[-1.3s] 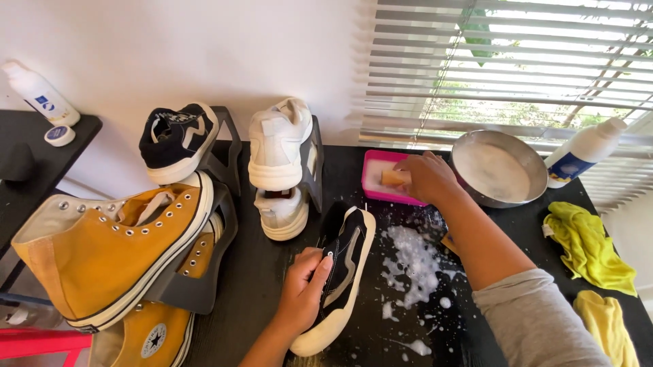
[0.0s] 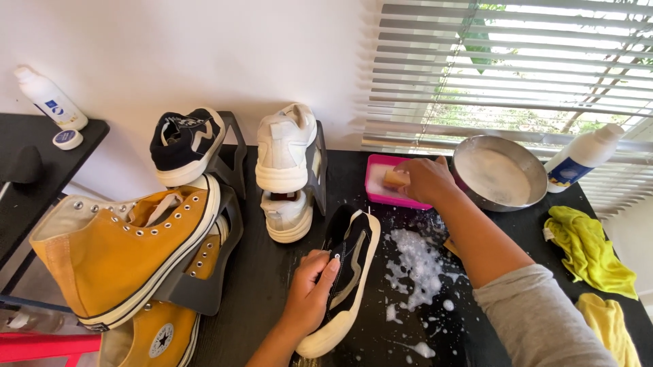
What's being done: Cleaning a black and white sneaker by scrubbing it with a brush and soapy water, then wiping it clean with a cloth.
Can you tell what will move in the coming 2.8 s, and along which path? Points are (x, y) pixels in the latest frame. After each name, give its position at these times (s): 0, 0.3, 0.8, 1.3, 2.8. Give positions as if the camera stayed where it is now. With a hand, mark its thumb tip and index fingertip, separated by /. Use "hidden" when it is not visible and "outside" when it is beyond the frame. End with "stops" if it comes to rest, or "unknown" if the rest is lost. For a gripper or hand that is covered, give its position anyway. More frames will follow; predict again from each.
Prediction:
black and white sneaker: (343, 281) (344, 280) (343, 281) (340, 282) (328, 284)
small wooden scrub brush: (396, 180) (404, 167) (410, 169) (413, 167) (353, 267)
left hand: (336, 261)/(326, 285) (337, 262)/(326, 285) (335, 262)/(328, 286) (330, 259)/(320, 283) (322, 252)/(316, 277)
right hand: (402, 191)/(397, 170) (407, 183)/(407, 160) (420, 185)/(414, 160) (415, 177)/(421, 155) (349, 288)/(341, 250)

